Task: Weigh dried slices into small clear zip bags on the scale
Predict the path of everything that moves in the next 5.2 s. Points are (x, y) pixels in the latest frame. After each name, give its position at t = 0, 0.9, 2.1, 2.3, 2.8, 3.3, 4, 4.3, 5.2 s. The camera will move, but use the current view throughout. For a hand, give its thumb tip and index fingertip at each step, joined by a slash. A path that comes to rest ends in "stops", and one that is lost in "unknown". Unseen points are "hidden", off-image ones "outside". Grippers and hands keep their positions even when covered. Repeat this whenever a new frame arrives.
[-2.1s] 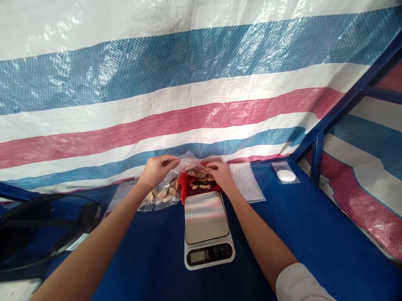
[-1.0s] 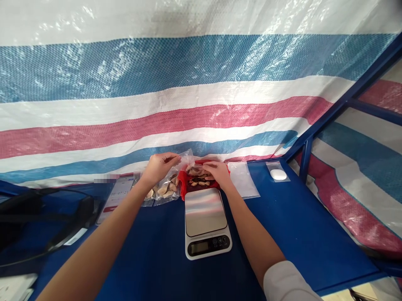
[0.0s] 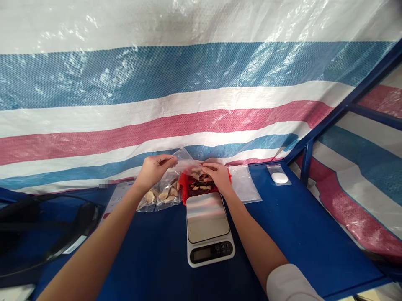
small clear zip bag: (187, 162) (189, 172) (201, 201) (198, 205) (192, 208) (204, 203) (207, 211) (207, 212) (219, 211)
left hand: (178, 160)/(176, 165) (181, 170)/(179, 171) (187, 197)/(189, 195) (185, 196)/(186, 190) (201, 190)/(203, 190) (199, 186)/(200, 186) (202, 189)/(202, 187) (199, 191)/(198, 189) (211, 190)/(212, 194)
right hand: (202, 167)/(201, 165) (210, 171)/(209, 167) (217, 192)/(217, 186) (215, 192)/(215, 186) (207, 192)/(205, 188) (214, 184)/(213, 179) (212, 185)/(210, 183) (210, 186)/(210, 184) (228, 186)/(224, 184)

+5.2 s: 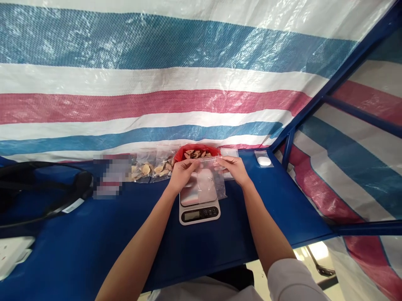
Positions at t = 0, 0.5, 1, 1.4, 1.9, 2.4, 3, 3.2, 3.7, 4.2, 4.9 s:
small clear zip bag: (207, 180) (234, 160) (232, 161) stops
left hand: (201, 161)/(202, 167) (232, 174)/(234, 170) (236, 180)/(234, 176) (236, 180)/(234, 176) (233, 181)/(231, 175) (216, 173)/(216, 168) (176, 190)/(178, 180) (176, 192)/(177, 180) (176, 191)/(177, 181) (170, 174)/(175, 162) (168, 169)/(172, 166)
right hand: (217, 160)/(214, 160) (240, 148)/(238, 149) (237, 148)/(237, 147) (229, 158)/(224, 154) (227, 162)/(221, 158) (230, 166)/(223, 161) (222, 188)/(216, 181) (221, 189)/(215, 180) (221, 189)/(215, 181) (218, 184)/(213, 178) (219, 184)/(213, 179)

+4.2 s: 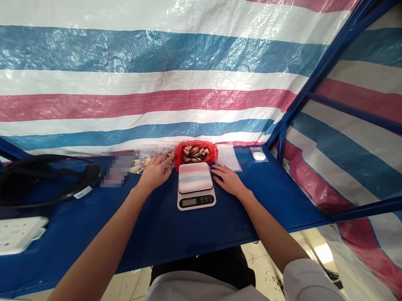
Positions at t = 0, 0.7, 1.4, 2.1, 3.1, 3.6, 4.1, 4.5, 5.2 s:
small clear zip bag: (163, 157) (164, 159) (161, 160) (175, 157) (181, 168) (190, 171) (184, 165) stops
left hand: (169, 166)/(174, 156) (167, 162)/(171, 160) (157, 156)/(159, 152) (170, 158)/(168, 156) (163, 160)/(161, 158) (192, 162)/(195, 164) (190, 153)/(189, 160) (191, 152)/(190, 159) (188, 155)/(186, 160)
right hand: (214, 177)/(209, 171) (215, 176)/(209, 172) (209, 171)/(203, 168) (196, 158)/(193, 151) (194, 158)/(195, 156) (191, 156)/(191, 154) (189, 152)/(188, 150) (189, 156)/(188, 155) (192, 154)/(193, 157)

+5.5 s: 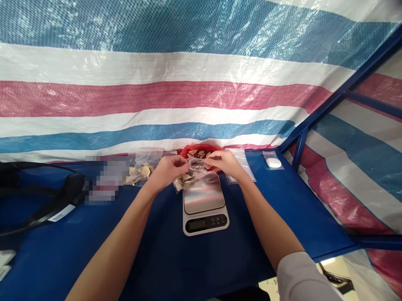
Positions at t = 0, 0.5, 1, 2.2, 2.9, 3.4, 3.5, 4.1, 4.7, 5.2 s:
small clear zip bag: (193, 174) (194, 175) (192, 178) (195, 171) (195, 155) (198, 146) (199, 145) (201, 143) (203, 140) (204, 141)
left hand: (192, 165)/(188, 169) (197, 163)/(193, 170) (186, 169)/(182, 172) (197, 178)/(197, 163) (190, 163)/(184, 157) unknown
right hand: (204, 161)/(205, 163) (198, 169)/(198, 172) (205, 168)/(203, 170) (199, 165)/(197, 164) (211, 145)/(209, 143) (214, 142)/(213, 142) (216, 142)/(214, 143) (213, 145)/(212, 146) stops

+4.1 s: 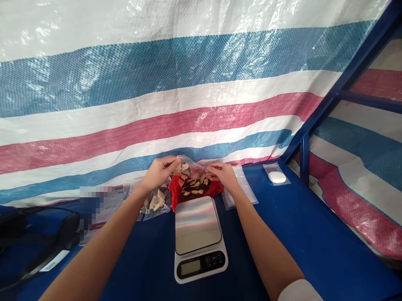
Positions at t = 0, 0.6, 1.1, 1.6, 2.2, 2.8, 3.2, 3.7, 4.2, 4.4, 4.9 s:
left hand: (184, 160)/(185, 163) (189, 156)/(188, 158) (192, 158)/(190, 159) (195, 156)/(193, 157) (184, 163)/(181, 167) (195, 154)/(191, 157) (195, 155)/(193, 158) (192, 154)/(190, 157) (189, 159)/(186, 162) (186, 159)/(183, 163) (181, 158)/(180, 163)

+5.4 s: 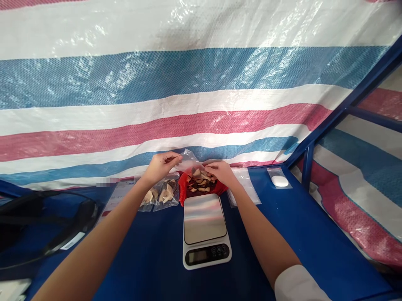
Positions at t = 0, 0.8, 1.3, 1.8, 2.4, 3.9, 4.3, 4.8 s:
small clear zip bag: (190, 162) (184, 164) (182, 165) (181, 167) (198, 185) (203, 213) (205, 213) (205, 218)
left hand: (185, 158)/(182, 161) (174, 160)/(174, 164) (175, 163)/(174, 165) (171, 167)/(171, 169) (182, 189)/(183, 186) (195, 194)/(194, 193) (197, 197)/(196, 197) (202, 200)/(201, 197)
right hand: (205, 169)/(202, 170) (200, 170)/(199, 172) (198, 167)/(198, 169) (200, 165)/(201, 162) (214, 185)/(213, 181) (212, 192)/(211, 186) (214, 192)/(214, 187) (206, 198)/(207, 194)

